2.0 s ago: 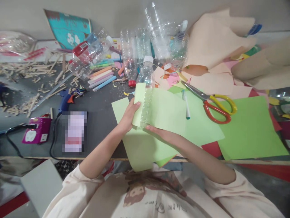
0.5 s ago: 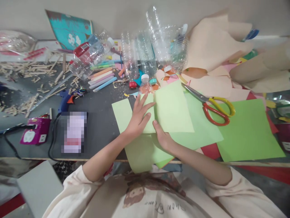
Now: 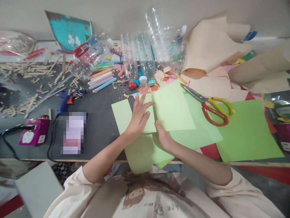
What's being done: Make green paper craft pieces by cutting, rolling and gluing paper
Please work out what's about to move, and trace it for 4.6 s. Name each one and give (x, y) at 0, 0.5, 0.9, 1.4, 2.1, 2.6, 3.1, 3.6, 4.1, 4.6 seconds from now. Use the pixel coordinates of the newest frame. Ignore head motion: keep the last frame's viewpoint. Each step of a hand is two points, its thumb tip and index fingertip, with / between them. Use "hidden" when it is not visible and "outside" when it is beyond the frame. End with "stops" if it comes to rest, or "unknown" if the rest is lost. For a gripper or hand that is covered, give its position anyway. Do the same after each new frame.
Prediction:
clear plastic bottle with white cap: (145, 107) (143, 107) (145, 107) (146, 107) (150, 104) (146, 103) stops
light green paper wrapper sheet: (165, 110) (164, 110) (164, 110) (161, 111) (165, 110) (158, 112) (152, 112) (149, 112) stops
left hand: (149, 113)/(153, 104) (150, 113)/(153, 110) (149, 116)/(155, 110) (149, 119)/(157, 113) (151, 119)/(158, 108) (155, 118)/(143, 98) (148, 114)/(137, 95) (147, 112)/(141, 97) (151, 115)/(142, 100) (144, 111)/(143, 98)
right hand: (156, 118)/(149, 115) (153, 118)/(149, 113) (153, 119)/(151, 112) (153, 119)/(150, 112) (158, 121)/(154, 118) (155, 123)/(148, 126) (156, 118)/(151, 109) (158, 117)/(149, 111) (152, 126)/(149, 108) unknown

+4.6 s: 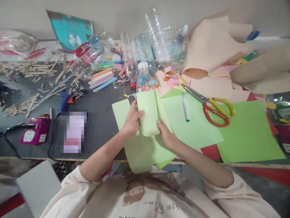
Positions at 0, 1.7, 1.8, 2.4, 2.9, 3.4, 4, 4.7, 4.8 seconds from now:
clear plastic bottle with white cap: (146, 101) (144, 134) (147, 136) (157, 122) (161, 120) (163, 119) (165, 119) stops
light green paper wrapper sheet: (149, 113) (162, 132) (164, 133) (160, 109) (162, 109) (164, 108) (166, 109) stops

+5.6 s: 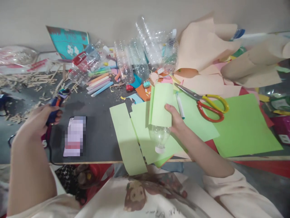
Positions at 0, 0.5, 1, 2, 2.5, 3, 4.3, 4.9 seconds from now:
clear plastic bottle with white cap: (161, 116) (162, 116) (162, 116) (162, 115) (162, 118) (161, 124) (162, 118) (162, 124)
light green paper wrapper sheet: (161, 105) (161, 104) (162, 104) (161, 104) (160, 107) (157, 114) (160, 106) (158, 114)
blue hot glue gun: (99, 111) (116, 115) (123, 114) (124, 115) (122, 108) (116, 96) (122, 113) (112, 105)
right hand: (163, 105)/(157, 107) (164, 103)/(158, 106) (164, 102)/(159, 106) (164, 102)/(158, 106) (160, 105)/(157, 109) (160, 114)/(153, 114) (162, 106)/(158, 109) (160, 115)/(154, 115)

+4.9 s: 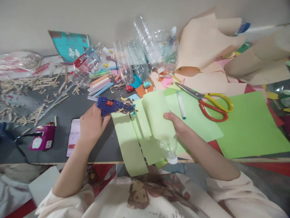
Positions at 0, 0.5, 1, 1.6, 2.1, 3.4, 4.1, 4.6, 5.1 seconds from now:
clear plastic bottle with white cap: (162, 125) (162, 125) (162, 125) (163, 128) (162, 123) (160, 113) (164, 109) (166, 108) (167, 109)
light green paper wrapper sheet: (158, 114) (158, 115) (158, 116) (158, 118) (158, 112) (160, 103) (165, 98) (169, 96) (168, 98)
blue hot glue gun: (111, 107) (104, 105) (107, 104) (65, 97) hidden (61, 109) stops
left hand: (106, 113)/(102, 110) (105, 114)/(97, 107) (103, 113)/(99, 106) (80, 110)/(65, 104) unknown
right hand: (160, 116)/(154, 116) (160, 117)/(152, 115) (159, 117)/(153, 116) (163, 121)/(153, 118) (161, 113)/(154, 114) (163, 103)/(152, 105) (168, 97)/(154, 99) (173, 95)/(159, 97) (172, 95)/(155, 97)

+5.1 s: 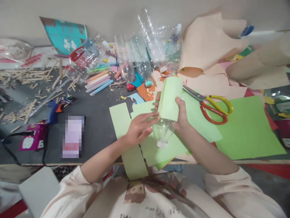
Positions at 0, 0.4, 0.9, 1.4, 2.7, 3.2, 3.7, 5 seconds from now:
clear plastic bottle with white cap: (169, 110) (167, 115) (160, 121) (158, 124) (168, 125) (166, 121) hidden (152, 129)
light green paper wrapper sheet: (170, 99) (168, 103) (161, 110) (157, 114) (161, 113) (162, 107) hidden (152, 118)
left hand: (149, 130)/(162, 119) (151, 131)/(160, 110) (146, 125)/(153, 105) (140, 121)/(146, 99) (143, 122)/(149, 102) (151, 128)/(158, 111) (149, 123)/(154, 105) (144, 123)/(141, 94)
right hand: (176, 96)/(157, 97) (173, 101)/(152, 100) (164, 113)/(149, 105) (157, 118)/(148, 113) (166, 107)/(153, 117) (167, 101)/(153, 108) unknown

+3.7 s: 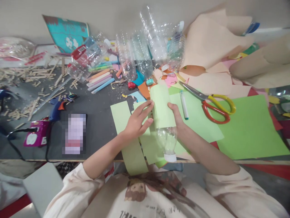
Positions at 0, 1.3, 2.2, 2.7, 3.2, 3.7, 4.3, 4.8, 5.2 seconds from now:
clear plastic bottle with white cap: hidden (153, 128) (161, 120) (167, 113) (171, 108) (169, 110) (175, 106) (163, 119) (159, 123)
light green paper wrapper sheet: hidden (153, 117) (160, 107) (168, 101) (174, 95) (172, 98) (179, 95) (164, 108) (159, 114)
left hand: (150, 121)/(155, 103) (145, 121)/(143, 93) (149, 121)/(153, 100) (156, 132)/(160, 106) (152, 127)/(163, 112) (153, 124)/(161, 107) (154, 126)/(165, 112) (149, 125)/(155, 102) (143, 120)/(147, 97)

